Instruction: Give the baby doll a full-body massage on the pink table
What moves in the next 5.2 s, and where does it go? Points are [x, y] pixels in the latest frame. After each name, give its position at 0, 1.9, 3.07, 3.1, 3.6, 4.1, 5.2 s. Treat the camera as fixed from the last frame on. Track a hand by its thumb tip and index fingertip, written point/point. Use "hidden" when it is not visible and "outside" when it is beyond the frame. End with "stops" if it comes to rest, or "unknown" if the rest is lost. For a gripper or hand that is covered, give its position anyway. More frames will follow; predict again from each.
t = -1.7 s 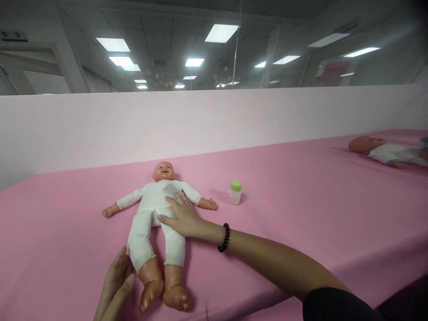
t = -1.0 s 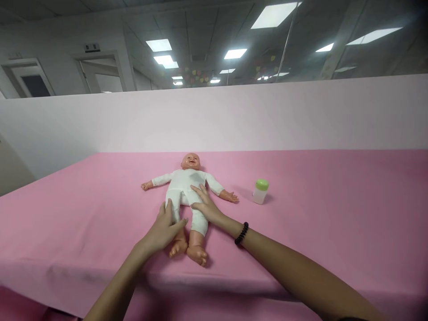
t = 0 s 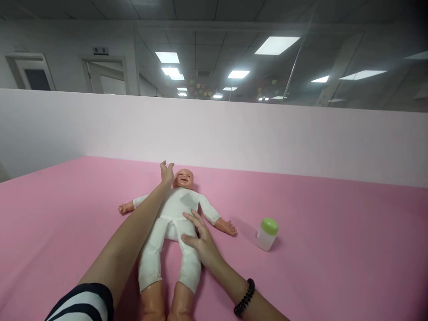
left hand: [172, 164]/[166, 162] [180, 172]/[181, 170] stops
right hand: [182, 239]/[182, 214] [189, 173]/[190, 174] [187, 175]/[190, 171] stops

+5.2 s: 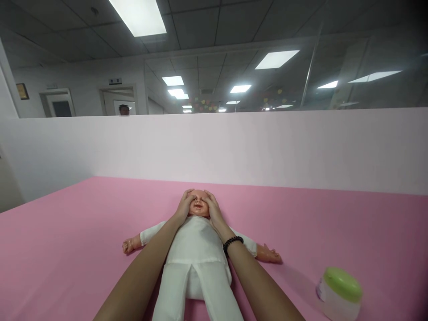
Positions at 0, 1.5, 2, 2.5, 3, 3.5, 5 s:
left hand: [196, 195]/[195, 190] [197, 196]/[195, 190] [196, 198]/[194, 190] [196, 214]/[192, 190] stops
right hand: [203, 198]/[204, 191] [202, 197]/[204, 191] [203, 196]/[205, 190] [201, 206]/[205, 190] [206, 197]/[203, 194] [201, 211]/[204, 190] [201, 211]/[205, 190]

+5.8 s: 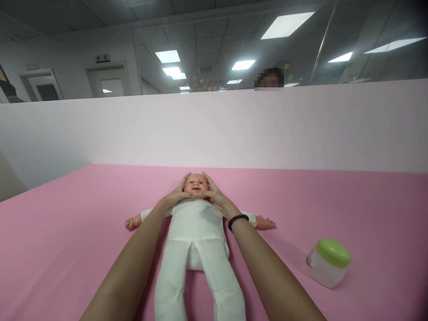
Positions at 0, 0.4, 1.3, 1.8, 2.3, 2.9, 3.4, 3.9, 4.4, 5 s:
small clear bottle with green cap: [330, 263] [330, 263] [330, 263] [330, 263] [330, 263] [320, 271] [262, 316] [260, 296] [289, 263] [314, 264]
left hand: [196, 195]/[189, 172] [195, 193]/[189, 173] [189, 180]/[190, 173] [183, 197]/[186, 189] [171, 206]/[173, 197] [199, 212]/[213, 209] [198, 212]/[224, 219] [199, 213]/[223, 221] [199, 213]/[226, 221] [200, 216]/[225, 207]
right hand: [204, 180]/[201, 176] [204, 179]/[200, 177] [202, 179]/[202, 173] [212, 192]/[210, 195] [262, 195]/[260, 189] [298, 225]/[295, 225] [238, 223]/[232, 223] [238, 220]/[231, 208] [275, 227]/[275, 226] [184, 252]/[192, 208]

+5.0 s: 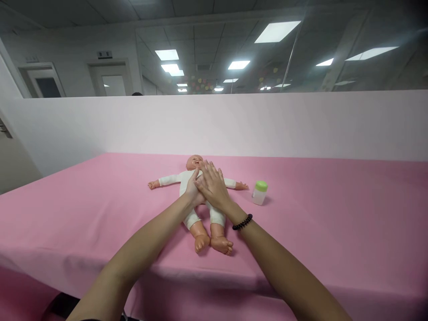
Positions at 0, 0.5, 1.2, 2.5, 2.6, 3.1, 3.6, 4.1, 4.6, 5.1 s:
left hand: [201, 167]/[215, 164] [193, 166]/[198, 166] [196, 181]/[193, 178] [197, 183]/[199, 176] [197, 183]/[194, 175] [197, 183]/[201, 181] [195, 181]/[190, 184] [197, 183]/[198, 176] [197, 183]/[198, 184] [197, 183]/[193, 177]
right hand: [194, 183]/[197, 164] [207, 165]/[201, 161] [200, 181]/[202, 175] [200, 183]/[198, 176] [200, 183]/[200, 175] [201, 183]/[195, 180] [204, 181]/[206, 186] [200, 183]/[199, 175] [202, 182]/[198, 182] [200, 182]/[202, 178]

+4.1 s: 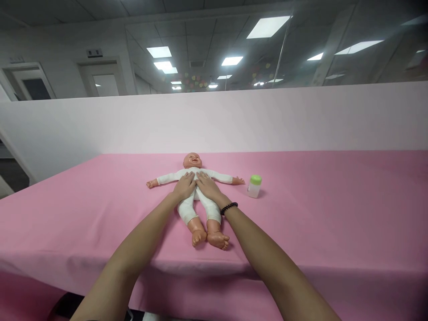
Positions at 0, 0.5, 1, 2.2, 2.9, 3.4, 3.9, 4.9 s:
left hand: [195, 180]/[195, 173] [195, 180]/[195, 182] [194, 180]/[191, 174] [193, 179]/[188, 184] [186, 178]/[186, 172] [160, 182]/[157, 179] [164, 170]/[153, 168] [165, 171]/[161, 170]
right hand: [197, 180]/[196, 173] [199, 179]/[195, 179] [197, 179]/[199, 175] [197, 178]/[200, 182] [206, 177]/[209, 172] [232, 182]/[233, 180] [231, 167]/[248, 161] unknown

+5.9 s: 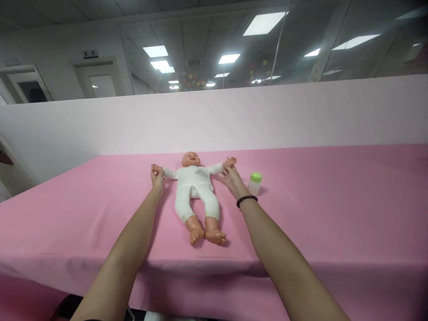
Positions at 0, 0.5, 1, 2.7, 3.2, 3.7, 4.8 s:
left hand: [165, 170]/[160, 169] [175, 172]/[172, 169] [172, 170]/[169, 168] unknown
right hand: [223, 167]/[224, 163] [212, 170]/[212, 166] [221, 169]/[223, 164] [230, 172]/[232, 171] [209, 172]/[211, 165] [225, 166]/[230, 164] unknown

